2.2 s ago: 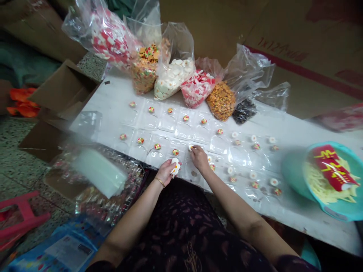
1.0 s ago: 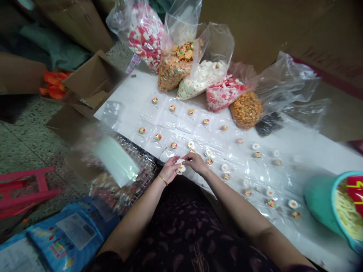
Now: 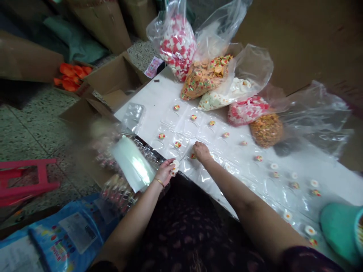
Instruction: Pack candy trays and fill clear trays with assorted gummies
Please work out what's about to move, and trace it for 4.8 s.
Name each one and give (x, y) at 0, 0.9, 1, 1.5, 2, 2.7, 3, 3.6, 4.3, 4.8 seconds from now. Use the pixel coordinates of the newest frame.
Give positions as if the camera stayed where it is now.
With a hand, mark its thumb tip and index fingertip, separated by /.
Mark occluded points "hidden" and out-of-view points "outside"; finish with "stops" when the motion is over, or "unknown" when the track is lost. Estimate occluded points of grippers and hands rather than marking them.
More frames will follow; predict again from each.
handful of fried-egg gummies: (175, 167) (164, 168) (162, 163) (162, 156) (148, 159) (159, 145) (164, 144) (160, 144) (172, 142) (172, 142)
fried-egg gummy: hidden hidden hidden (163, 145) (159, 127) stops
fried-egg gummy: hidden hidden hidden hidden hidden hidden (182, 111) (176, 99) stops
left hand: (177, 165)/(175, 160) (166, 165)/(164, 161) (164, 161)/(162, 157) (162, 149)/(161, 147) (148, 156)/(147, 152) (159, 136)/(159, 139) (164, 140)/(161, 137) (162, 139)/(159, 138) (173, 138)/(170, 135) (173, 136)/(170, 135)
right hand: (196, 149)/(194, 150) (181, 140)/(178, 141) (181, 141)/(177, 141) (164, 141)/(164, 142) (161, 127)/(159, 126) (161, 136)/(161, 139) (180, 110)/(181, 112) (176, 104)/(174, 105) (191, 115)/(189, 115) (193, 114)/(191, 115)

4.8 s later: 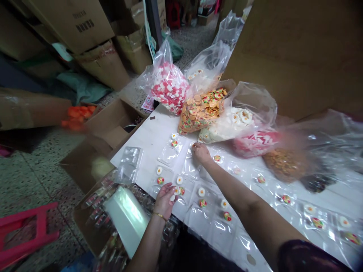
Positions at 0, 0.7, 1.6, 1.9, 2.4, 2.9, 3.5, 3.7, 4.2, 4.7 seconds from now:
handful of fried-egg gummies: (174, 194) (179, 194) (180, 200) (177, 202) (175, 202) (176, 200) hidden hidden hidden hidden
fried-egg gummy: hidden (217, 155) (215, 147) stops
fried-egg gummy: hidden hidden hidden hidden hidden hidden (199, 190) (236, 165) (234, 160) (234, 159)
left hand: (175, 187)/(171, 183) (181, 185)/(178, 183) (183, 190)/(180, 188) (178, 191)/(176, 189) (176, 191)/(175, 189) (174, 189)/(174, 188) (187, 181)/(193, 179) (191, 183)/(196, 182) (191, 189)/(195, 188) (187, 188)/(190, 186)
right hand: (194, 150)/(192, 150) (217, 154)/(214, 151) (217, 153)/(213, 151) (195, 154)/(193, 152) (195, 150)/(194, 148) (196, 149)/(194, 148) (204, 186)/(201, 185) (237, 166)/(232, 164) (236, 168)/(231, 161) (260, 120)/(254, 112)

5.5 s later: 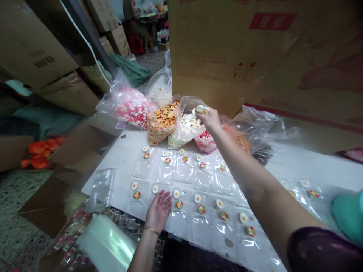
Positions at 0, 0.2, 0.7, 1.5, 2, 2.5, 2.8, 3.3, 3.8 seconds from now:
handful of fried-egg gummies: (202, 110) (181, 177) (195, 204) (206, 213) (211, 202) (215, 205) (218, 210) (233, 206) (233, 180)
left hand: (159, 193)/(164, 190) (166, 182)/(175, 178) (192, 192)/(196, 193) (202, 203)/(205, 203) (204, 192)/(209, 192) (212, 193)/(215, 195) (215, 196)/(218, 197) (237, 197)/(234, 197) (230, 168)/(235, 168)
right hand: (194, 117)/(192, 115) (182, 176)/(176, 173) (201, 209)/(194, 205) (222, 163)/(217, 162) (220, 183)/(214, 179) (243, 176)/(242, 175) (239, 169)/(237, 171) (240, 180)/(235, 175) (269, 203)/(259, 198)

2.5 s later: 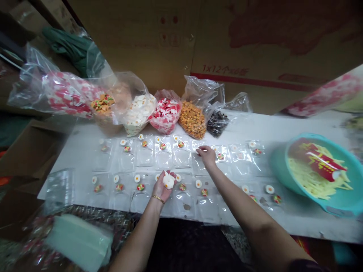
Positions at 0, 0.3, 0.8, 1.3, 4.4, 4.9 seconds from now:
handful of fried-egg gummies: (168, 181) (170, 184) (181, 178) (169, 155) hidden hidden
left hand: (165, 171)/(169, 172) (167, 173)/(172, 173) (184, 169)/(184, 170) (168, 145)/(171, 144) (138, 204)/(139, 200) (178, 169)/(189, 170)
right hand: (196, 149)/(196, 148) (196, 144)/(195, 145) (192, 153)/(189, 150) (206, 169)/(201, 166) unknown

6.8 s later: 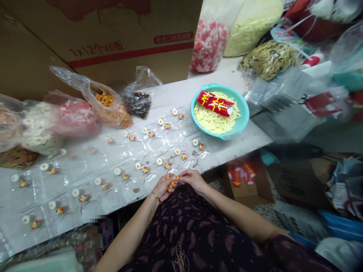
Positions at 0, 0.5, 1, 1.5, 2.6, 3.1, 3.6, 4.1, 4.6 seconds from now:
handful of small orange gummies: (173, 182) (173, 181) (165, 181) (165, 177) (165, 183) (159, 185) (158, 185) (159, 189) (145, 200)
left hand: (177, 176)/(174, 177) (178, 175)/(175, 176) (169, 174)/(167, 175) (170, 169)/(167, 170) (169, 174)/(167, 174) (162, 176)/(162, 176) (159, 177)/(160, 176) (163, 181)/(162, 176) (148, 191)/(147, 188)
right hand: (179, 177)/(179, 176) (183, 178)/(180, 179) (200, 152)/(197, 152) (200, 155)/(196, 154) (193, 157)/(191, 156) (182, 161)/(180, 163) (184, 163)/(180, 164) (165, 183)/(163, 184) (165, 173)/(163, 174)

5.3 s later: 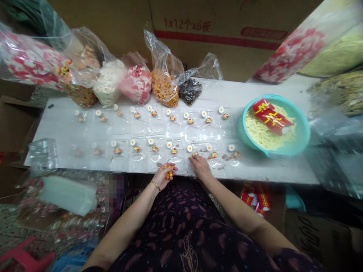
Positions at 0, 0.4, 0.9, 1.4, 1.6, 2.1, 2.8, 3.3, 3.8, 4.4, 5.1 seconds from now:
handful of small orange gummies: (169, 174) (172, 174) (164, 174) (156, 175) (156, 173) (153, 176) (131, 175) (127, 172) (117, 187) (137, 175) (172, 164)
left hand: (175, 168)/(174, 165) (179, 169)/(179, 167) (168, 170)/(169, 168) (161, 170)/(161, 167) (160, 167)/(159, 165) (154, 164)/(156, 167) (132, 172)/(134, 166) (128, 169)/(127, 166) (117, 181)/(116, 179) (139, 166)/(139, 166) (175, 155)/(174, 155)
right hand: (191, 161)/(190, 160) (183, 164)/(180, 161) (173, 158)/(171, 159) (170, 159)/(168, 158) (172, 161)/(168, 160) (156, 164)/(155, 164) (148, 153)/(147, 153) (135, 161)/(137, 161) (130, 157)/(129, 159) (142, 167)/(139, 165) (225, 125)/(224, 125)

